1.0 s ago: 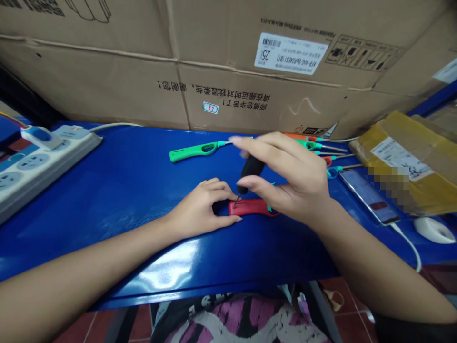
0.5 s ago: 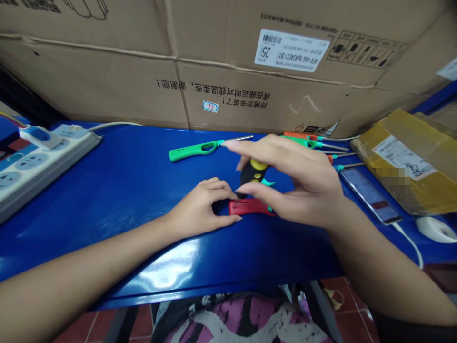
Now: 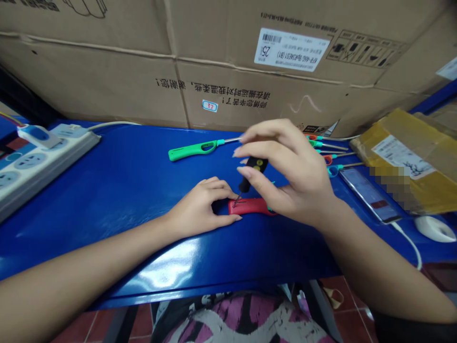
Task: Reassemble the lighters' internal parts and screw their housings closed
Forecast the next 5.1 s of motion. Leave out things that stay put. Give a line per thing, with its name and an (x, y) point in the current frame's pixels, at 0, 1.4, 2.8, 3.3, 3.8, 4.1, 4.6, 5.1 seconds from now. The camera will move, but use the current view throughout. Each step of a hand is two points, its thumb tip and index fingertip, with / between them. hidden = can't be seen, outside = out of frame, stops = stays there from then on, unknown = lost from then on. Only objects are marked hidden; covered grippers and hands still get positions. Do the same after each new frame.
red utility lighter: (256, 207) (256, 208) (239, 199) (245, 198) (250, 200) (251, 198) (249, 190) (333, 141)
black and yellow screwdriver: (251, 172) (251, 172) (321, 200) (305, 217) (299, 216) (297, 212) (276, 201) (252, 211)
left hand: (241, 217)/(241, 201) (240, 214)/(240, 202) (221, 190)/(208, 211) (235, 190)/(230, 211) (242, 199)/(241, 205) (241, 196)/(239, 201) (242, 196)/(243, 191) (302, 151)/(304, 142)
right hand: (246, 172)/(234, 163) (253, 179)/(232, 149) (307, 195)/(299, 189) (279, 209)/(276, 185) (296, 201)/(277, 195) (300, 201)/(277, 193) (272, 192)/(263, 181) (240, 211)/(251, 210)

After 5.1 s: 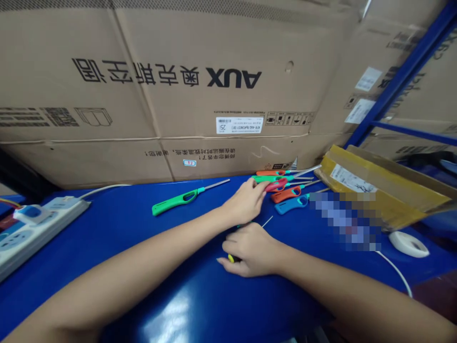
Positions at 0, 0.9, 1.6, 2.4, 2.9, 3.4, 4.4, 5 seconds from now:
red utility lighter: (276, 186) (262, 199) stops
green utility lighter: (182, 198) (184, 199) (198, 242) (241, 260) (234, 261) (233, 262) (223, 267) (226, 266)
black and yellow screwdriver: (233, 257) (241, 239) (274, 212) (234, 217) (210, 235) (208, 238) (202, 250) (196, 251)
left hand: (266, 191)/(269, 182) (190, 206)/(181, 198) (194, 260)/(193, 243) (222, 285)/(226, 259) (226, 286)/(227, 258) (226, 284)/(227, 259) (225, 283)/(228, 264) (226, 280)/(228, 262)
right hand: (220, 260)/(232, 255) (231, 242)/(242, 242) (261, 211)/(259, 207) (239, 196)/(235, 198) (215, 220)/(211, 232) (210, 224)/(208, 241) (211, 218)/(199, 259) (196, 231)/(201, 241)

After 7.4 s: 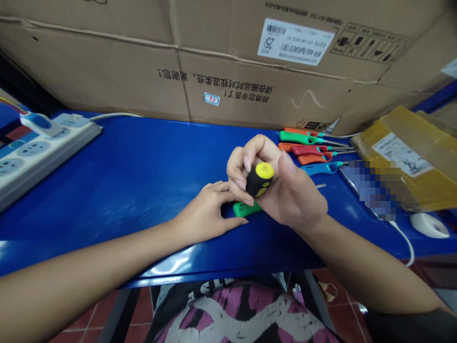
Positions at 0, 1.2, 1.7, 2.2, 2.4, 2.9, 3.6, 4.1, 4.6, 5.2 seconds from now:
left hand: (246, 219)/(249, 204) (246, 220)/(249, 205) (246, 217)/(250, 202) (246, 219)/(247, 206) (245, 218)/(249, 203) (245, 218)/(249, 203) (246, 218)/(249, 202) (244, 217)/(250, 200) (243, 213)/(246, 204) (242, 211)/(243, 205)
right hand: (277, 151)/(255, 176) (279, 142)/(261, 187) (275, 150)/(247, 163) (274, 147)/(255, 187) (281, 150)/(255, 166) (283, 142)/(249, 189) (281, 144)/(250, 172) (281, 141)/(255, 177) (281, 151)/(250, 181) (279, 154)/(253, 164)

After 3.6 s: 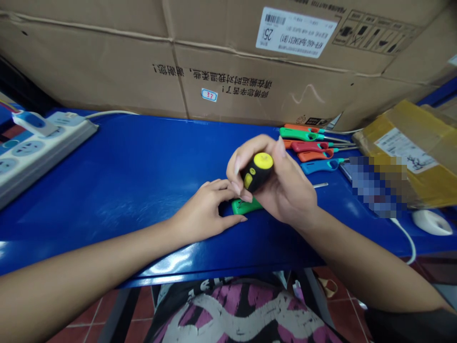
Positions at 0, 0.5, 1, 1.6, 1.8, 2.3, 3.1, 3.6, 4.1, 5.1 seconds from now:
green utility lighter: (252, 205) (253, 204) (253, 202) (252, 202) (253, 201) (253, 201) (253, 202) (263, 199) (250, 198) (252, 199)
black and yellow screwdriver: (256, 174) (259, 173) (255, 172) (256, 174) (260, 174) (258, 171) (262, 177) (300, 156) (267, 195) (268, 198)
left hand: (245, 217)/(247, 201) (243, 216)/(249, 198) (241, 211)/(244, 203) (241, 209)/(241, 203) (241, 210)/(239, 204) (241, 210)/(238, 204) (242, 211)/(239, 204) (243, 212)/(239, 205) (237, 205)/(238, 203) (239, 200)/(235, 201)
right hand: (278, 140)/(246, 170) (278, 137)/(251, 175) (278, 147)/(246, 179) (276, 151)/(249, 161) (286, 138)/(251, 174) (272, 156)/(254, 157) (282, 140)/(250, 178) (345, 96)/(285, 161) (255, 207)/(257, 198) (257, 206)/(265, 200)

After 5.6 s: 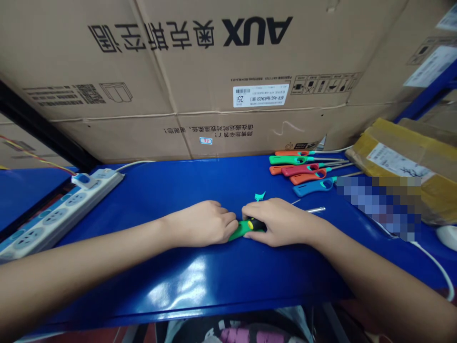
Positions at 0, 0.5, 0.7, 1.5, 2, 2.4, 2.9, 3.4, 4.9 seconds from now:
green utility lighter: (244, 228) (257, 227) (257, 227) (253, 221) (223, 221) (218, 216) (225, 199) (229, 205) (227, 206)
black and yellow screwdriver: (257, 225) (263, 193) (267, 182) (271, 186) stops
left hand: (236, 229)/(224, 233) (227, 188)/(225, 191) (227, 189)/(225, 189) (243, 228)/(248, 226) (219, 214)/(219, 236) (216, 211)/(223, 229) (228, 217)/(226, 202) (230, 221)/(229, 202) (232, 231)/(234, 201)
right hand: (249, 235)/(255, 228) (256, 202)/(255, 190) (265, 187)/(262, 183) (260, 195)/(260, 201) (251, 215)/(251, 210) (268, 191)/(262, 187) (227, 228)/(223, 200) (229, 224)/(225, 218) (232, 234)/(220, 195)

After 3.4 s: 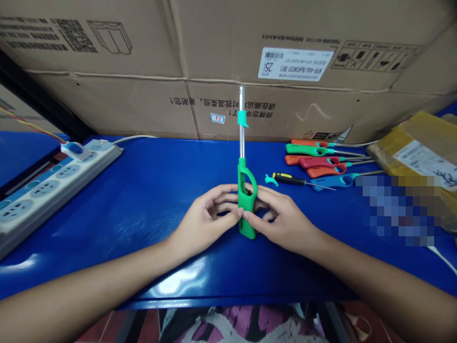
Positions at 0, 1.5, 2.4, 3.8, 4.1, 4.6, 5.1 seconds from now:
green utility lighter: (246, 193) (245, 195) (243, 195) (243, 195) (242, 195) (250, 201) (251, 202)
left hand: (250, 213)/(245, 190) (251, 223)/(253, 190) (249, 224)/(254, 188) (248, 229)/(257, 192) (247, 230)/(256, 191) (239, 221)/(262, 184) (237, 221)/(266, 185)
right hand: (245, 214)/(240, 207) (249, 226)/(238, 182) (251, 224)/(236, 184) (250, 224)/(236, 189) (248, 226)/(235, 192) (259, 213)/(248, 184) (260, 213)/(254, 190)

